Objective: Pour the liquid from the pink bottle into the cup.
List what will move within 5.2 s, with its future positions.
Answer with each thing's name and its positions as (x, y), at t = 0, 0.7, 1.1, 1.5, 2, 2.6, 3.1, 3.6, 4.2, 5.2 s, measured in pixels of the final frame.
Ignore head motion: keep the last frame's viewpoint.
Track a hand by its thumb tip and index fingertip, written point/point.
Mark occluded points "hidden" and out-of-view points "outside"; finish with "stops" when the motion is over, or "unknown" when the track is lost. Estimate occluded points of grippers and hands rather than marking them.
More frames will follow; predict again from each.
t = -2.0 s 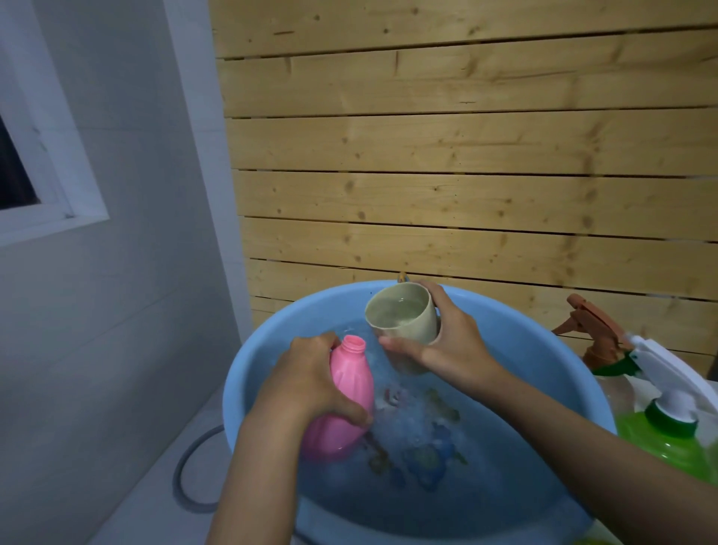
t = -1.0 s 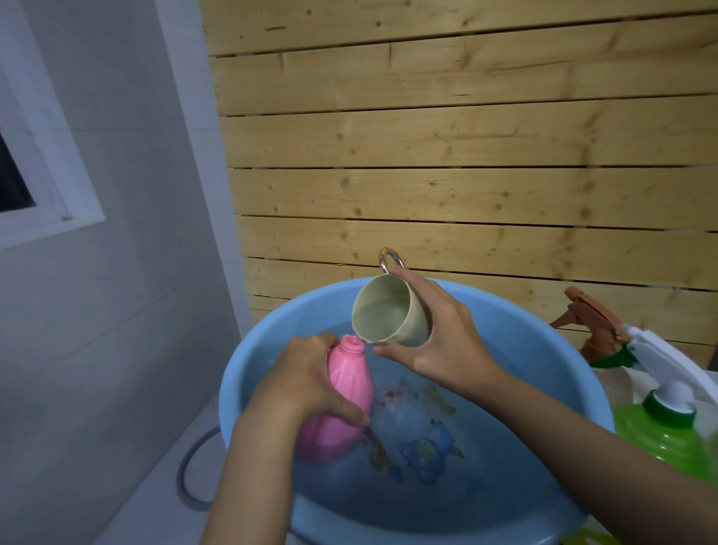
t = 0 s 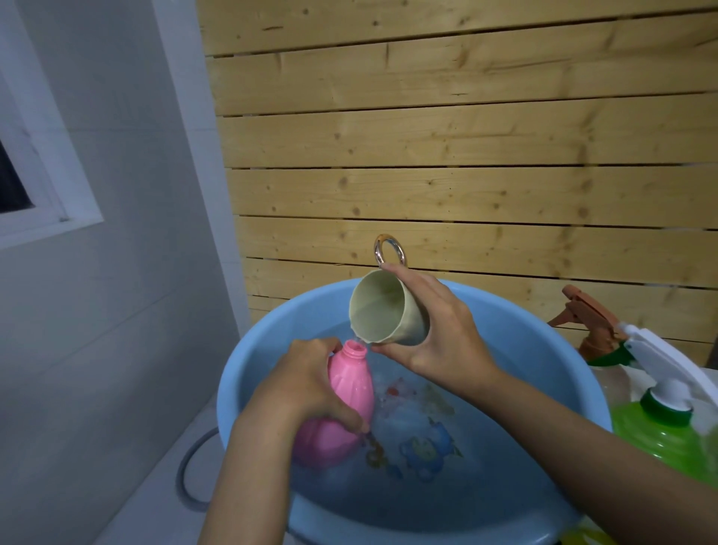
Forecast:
left hand: (370, 429)/(348, 363) (368, 430)/(346, 367) (365, 433)/(347, 368) (366, 433)/(346, 369) (365, 436)/(347, 369) (364, 436)/(346, 370) (365, 438)/(346, 373) (365, 438)/(345, 372) (364, 437)/(346, 373) (365, 438)/(345, 378)
right hand: (369, 346)/(384, 266) (370, 346)/(380, 269) (371, 345)/(379, 268) (373, 346)/(377, 269) (373, 349)/(376, 269) (374, 346)/(375, 269) stops

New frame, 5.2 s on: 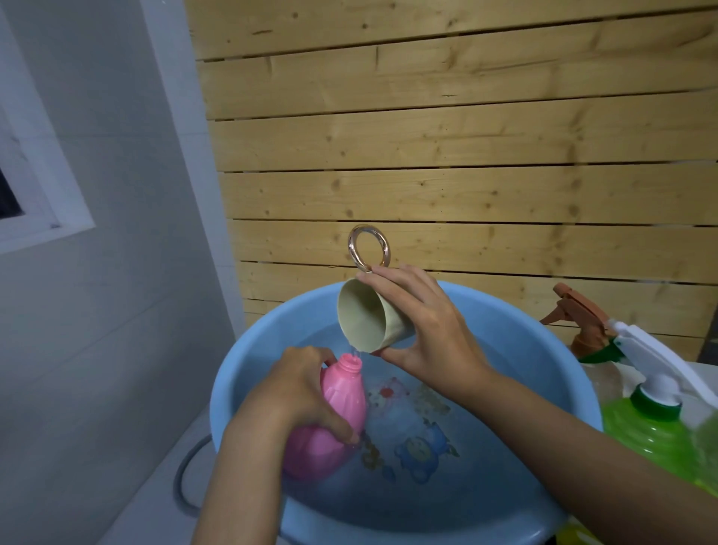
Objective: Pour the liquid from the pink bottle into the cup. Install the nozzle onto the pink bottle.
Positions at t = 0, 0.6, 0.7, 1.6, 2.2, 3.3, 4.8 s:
pink plastic bottle: (330, 416) (330, 417) (330, 416) (348, 404) (348, 386) (415, 373) (483, 381)
pale green cup with metal ring handle: (375, 315) (376, 314) (377, 314) (421, 367) (426, 396) stops
left hand: (360, 440)/(339, 380) (358, 440)/(339, 379) (358, 441)/(339, 381) (369, 434)/(355, 367) (374, 416)/(356, 347) (464, 380)/(400, 300) (554, 379)/(461, 319)
right hand: (366, 347)/(362, 270) (369, 346)/(363, 270) (371, 345)/(364, 270) (415, 382)/(378, 356) (378, 424)/(365, 338) (414, 437)/(397, 359) (630, 449)/(620, 408)

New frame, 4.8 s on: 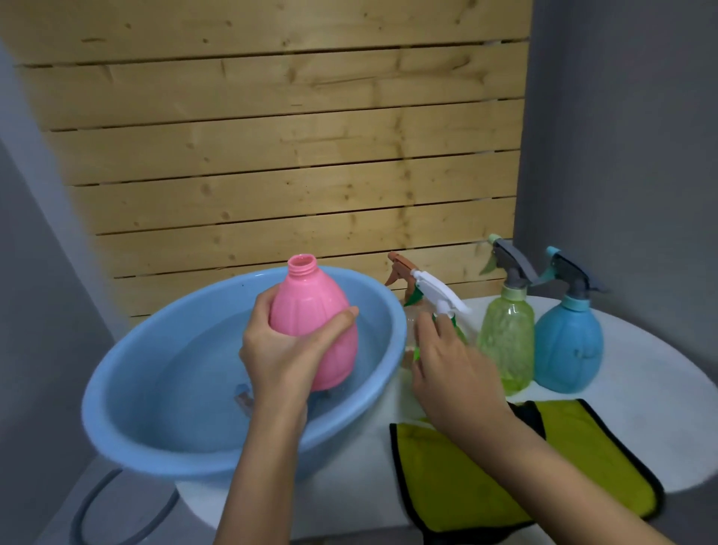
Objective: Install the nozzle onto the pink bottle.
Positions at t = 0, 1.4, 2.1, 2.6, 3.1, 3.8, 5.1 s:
pink plastic bottle: (314, 325) (332, 329) (319, 332) (286, 331) (238, 334) (246, 337) (249, 345)
black spray nozzle with tube: (524, 420) (524, 438) (485, 368) (470, 312) (401, 270) (373, 223) (195, 236)
left hand: (357, 312)/(296, 284) (374, 317)/(314, 282) (361, 314)/(302, 289) (328, 309)/(269, 291) (286, 314)/(227, 295) (292, 331)/(234, 301) (297, 334)/(241, 310)
right hand: (421, 350)/(415, 326) (515, 409)/(503, 383) (463, 344)/(457, 356) (455, 300)/(448, 279) (396, 263)/(407, 235) (372, 224)/(376, 198) (243, 264)/(232, 236)

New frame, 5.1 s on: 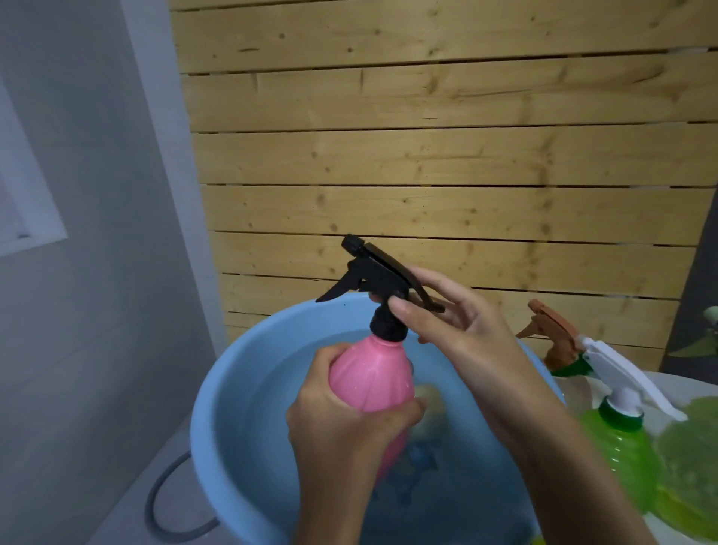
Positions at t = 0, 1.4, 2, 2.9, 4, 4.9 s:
pink plastic bottle: (372, 400) (370, 401) (372, 402) (383, 404) (391, 411) (390, 411)
black spray nozzle with tube: (379, 281) (399, 283) (390, 298) (411, 296) (413, 288) (405, 290)
left hand: (432, 400)/(367, 353) (434, 393)/(361, 343) (435, 391)/(365, 346) (442, 402)/(376, 348) (448, 408)/(385, 349) (446, 407)/(385, 347)
right hand: (392, 306)/(385, 270) (423, 309)/(425, 274) (418, 315)/(387, 370) (395, 337)/(372, 315) (388, 351)/(391, 319) (386, 353)/(376, 311)

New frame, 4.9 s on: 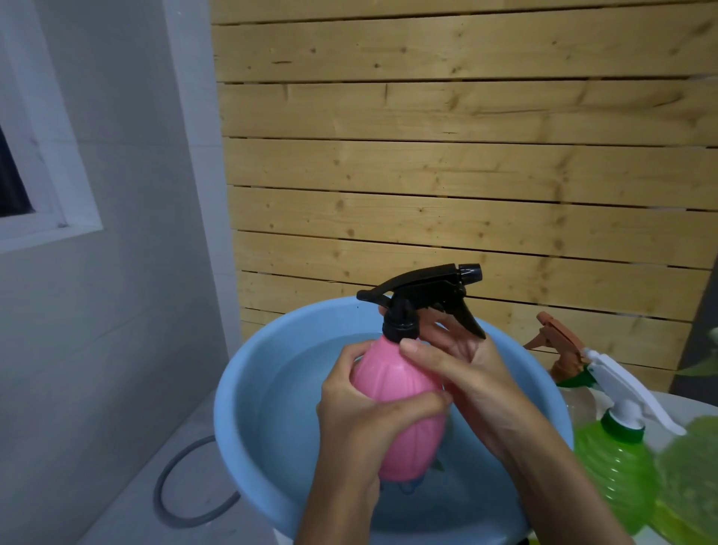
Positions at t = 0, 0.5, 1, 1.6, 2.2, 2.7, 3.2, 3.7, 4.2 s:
black spray nozzle with tube: (421, 293) (421, 291) (422, 291) (427, 304) (427, 296) (425, 285) (417, 296) (379, 286) (405, 288)
right hand: (400, 350)/(392, 311) (410, 342)/(402, 311) (412, 341)/(406, 312) (390, 343)/(402, 310) (402, 342)/(409, 307) (410, 331)/(400, 304) (420, 337)/(406, 320) (454, 317)/(430, 296) (450, 321)/(434, 330)

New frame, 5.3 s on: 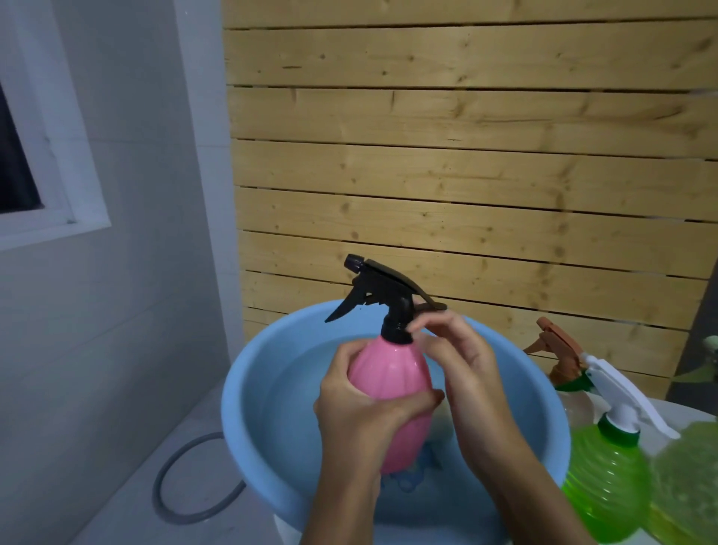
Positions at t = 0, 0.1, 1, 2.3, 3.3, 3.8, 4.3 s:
pink plastic bottle: (390, 401) (391, 401) (397, 402) (471, 352) (648, 303) (629, 379) (632, 417)
black spray nozzle with tube: (385, 291) (385, 290) (404, 291) (476, 243) (665, 210) (634, 299) (631, 340)
left hand: (445, 393)/(386, 346) (446, 394)/(384, 345) (446, 398)/(395, 345) (535, 350)/(453, 297) (613, 314)/(601, 231) (587, 325)/(592, 255) (587, 347)/(581, 277)
right hand: (413, 341)/(411, 334) (420, 335)/(437, 324) (401, 342)/(386, 319) (464, 247)/(459, 266) (652, 205)/(642, 208) (620, 304)/(631, 311) (625, 348)/(627, 339)

